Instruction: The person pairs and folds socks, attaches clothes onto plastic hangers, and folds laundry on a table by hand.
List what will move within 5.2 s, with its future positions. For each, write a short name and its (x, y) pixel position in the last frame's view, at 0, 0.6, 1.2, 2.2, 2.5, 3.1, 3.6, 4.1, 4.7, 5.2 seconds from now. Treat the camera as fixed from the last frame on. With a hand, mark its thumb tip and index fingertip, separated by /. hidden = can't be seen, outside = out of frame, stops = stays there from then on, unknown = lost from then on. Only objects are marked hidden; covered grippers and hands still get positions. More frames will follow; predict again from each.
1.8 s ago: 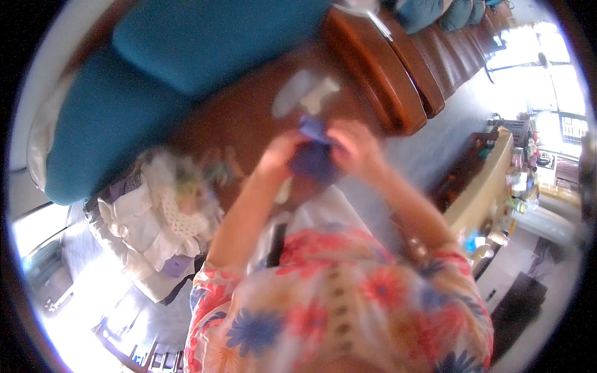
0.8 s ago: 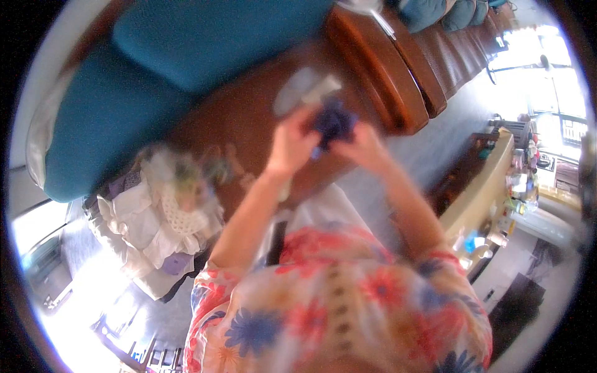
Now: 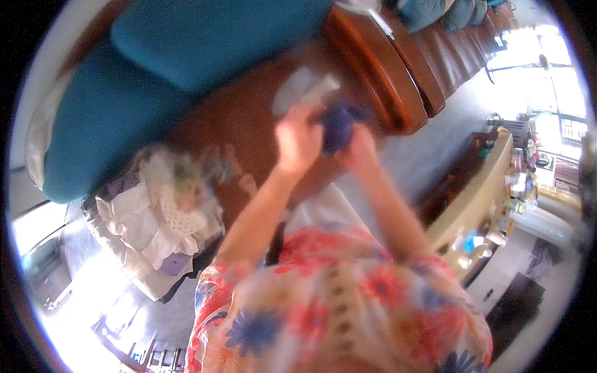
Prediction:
dark blue pair of socks: (338, 126) (327, 133) (259, 108) (243, 96) stops
cream sock: (282, 185) (282, 185) (282, 185) (282, 153) (289, 140) (296, 135) (298, 152) (299, 151) (299, 157) (301, 159)
peach sock: (246, 184) (246, 184) hidden (256, 155) (252, 133) stops
left hand: (309, 124)/(316, 110) (318, 147)/(318, 140) (258, 131)/(251, 130) (247, 153)/(243, 152) (242, 136)/(238, 134) (288, 157)/(282, 147) (286, 152)/(290, 150) (290, 150)/(293, 149) (202, 216)/(199, 213) (192, 206)/(174, 200)
right hand: (344, 120)/(336, 116) (341, 124)/(327, 125) (316, 142)/(315, 141) (296, 147)/(298, 148) (309, 141)/(308, 141) (301, 128)/(300, 133) (306, 128)/(304, 126) (290, 124)/(292, 125) (296, 148)/(298, 150) (294, 152)/(296, 153)

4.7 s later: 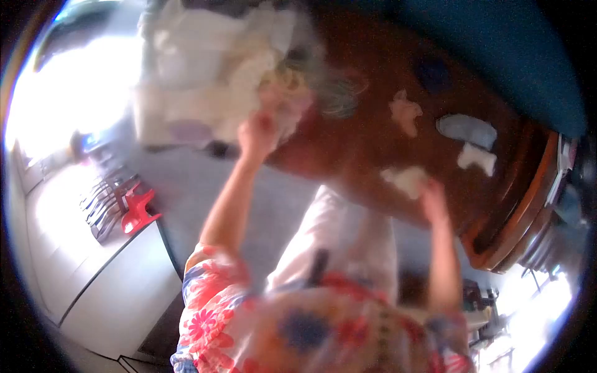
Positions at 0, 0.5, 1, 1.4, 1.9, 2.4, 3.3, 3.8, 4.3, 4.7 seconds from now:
cream sock: (407, 180) (404, 183) (407, 182) (405, 180) (399, 184) (405, 186) (405, 176) (417, 164) stops
light blue sock: (466, 130) (466, 130) (466, 130) (466, 130) (466, 130) (466, 130) (466, 130) (466, 130) (494, 124) (500, 134)
bunch of white clothes on hangers: (261, 79) (258, 68) (236, 77) (228, 75) (257, 61) (188, 71) (232, 53) (272, 76) (262, 79) (262, 79)
left hand: (268, 119)/(269, 114) (269, 100)/(257, 75) (211, 91)/(210, 85) (206, 90)/(196, 73) (275, 79)/(270, 57) (186, 93)/(182, 72) (228, 98)/(231, 73) (275, 118)/(277, 100) (289, 168)/(293, 157) (296, 184)/(298, 175)
right hand: (420, 179)/(417, 178) (415, 180)/(413, 180) (416, 179)/(413, 178) (414, 177)/(411, 176) (407, 182)/(405, 181) (412, 185)/(411, 182) (422, 181)/(419, 180) (465, 162)/(473, 153) (496, 125)/(498, 124) (499, 145)/(505, 136)

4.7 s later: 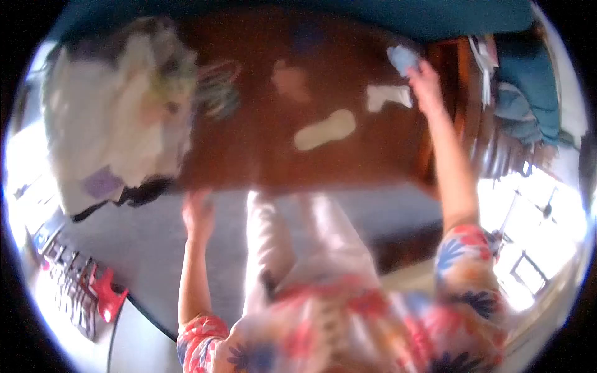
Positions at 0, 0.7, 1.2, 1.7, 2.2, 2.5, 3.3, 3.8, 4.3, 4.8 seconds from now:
light blue sock: (403, 60) (353, 78) (353, 78) (353, 78) hidden hidden hidden hidden hidden hidden
left hand: (208, 202)/(206, 192) (181, 246)/(180, 238) (125, 245)/(123, 237) (103, 241)/(101, 233) (64, 221)/(66, 217) (48, 176)/(50, 171) unknown
right hand: (407, 69)/(410, 59) (361, 217)/(360, 210) (170, 213)/(175, 201) (154, 142)/(170, 131) (110, 158)/(120, 151) (101, 173)/(107, 168) unknown

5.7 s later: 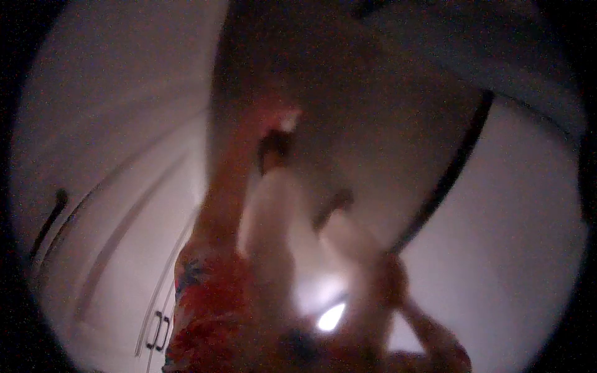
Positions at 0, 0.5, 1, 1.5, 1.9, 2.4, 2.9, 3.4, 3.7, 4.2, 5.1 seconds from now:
cream sock: (289, 119) outside outside outside outside outside outside outside outside outside outside
left hand: (277, 99)/(278, 94) outside outside outside outside outside outside outside outside outside outside
right hand: (380, 268)/(382, 256) outside outside outside outside outside outside outside outside outside outside

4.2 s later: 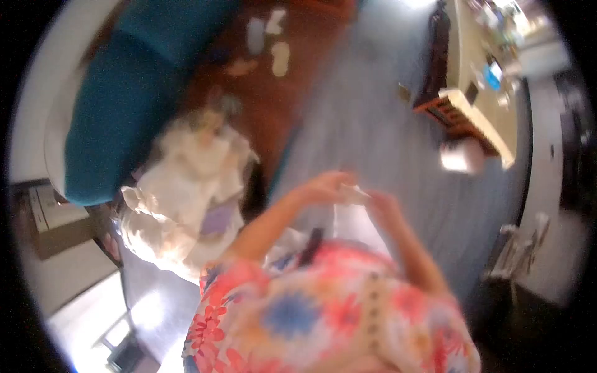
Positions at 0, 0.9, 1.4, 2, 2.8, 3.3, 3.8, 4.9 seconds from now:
cream sock: (354, 194) (281, 60) (275, 61) stops
peach sock: (241, 67) (241, 67) (241, 67) (241, 67) (241, 67) (241, 67) (236, 69) (223, 56)
light blue sock: (256, 35) (256, 35) (256, 35) (247, 35) (251, 11) (245, 8) (239, 13) (239, 13)
white sock: (275, 21) (275, 21) (268, 25) outside outside stops
left hand: (347, 201)/(353, 190) (274, 61)/(268, 62) (266, 63)/(256, 66) (249, 49)/(241, 48) (252, 14)/(246, 16) (241, 16)/(233, 20) (236, 68)/(226, 70) (185, 147)/(178, 149)
right hand: (364, 201)/(360, 194) (285, 49)/(287, 51) (264, 27)/(268, 27) outside outside outside outside (269, 24)/(266, 25)

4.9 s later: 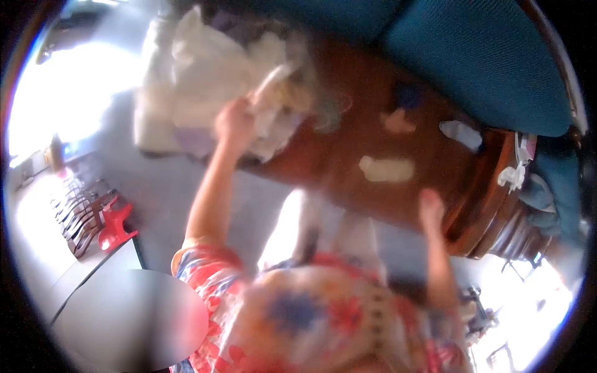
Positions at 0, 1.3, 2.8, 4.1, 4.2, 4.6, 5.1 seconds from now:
pink plastic hanger: (272, 82) (400, 186) (379, 230) (406, 213) (460, 235) (508, 267) (468, 184)
small cream-white garment: (263, 112) (388, 205) (398, 215) (374, 122) (356, 145) (419, 199) (406, 205)
left hand: (247, 116)/(246, 103) (372, 185)/(387, 178) (367, 207)/(381, 210) (383, 140)/(376, 132) (377, 140)/(371, 134) (427, 185)/(421, 185) (414, 201)/(408, 202)
right hand: (426, 197)/(428, 190) (427, 200)/(429, 191) (408, 241)/(408, 226) (431, 263)/(437, 253) (452, 265)/(456, 257) (497, 272)/(495, 270) (476, 205)/(476, 199)

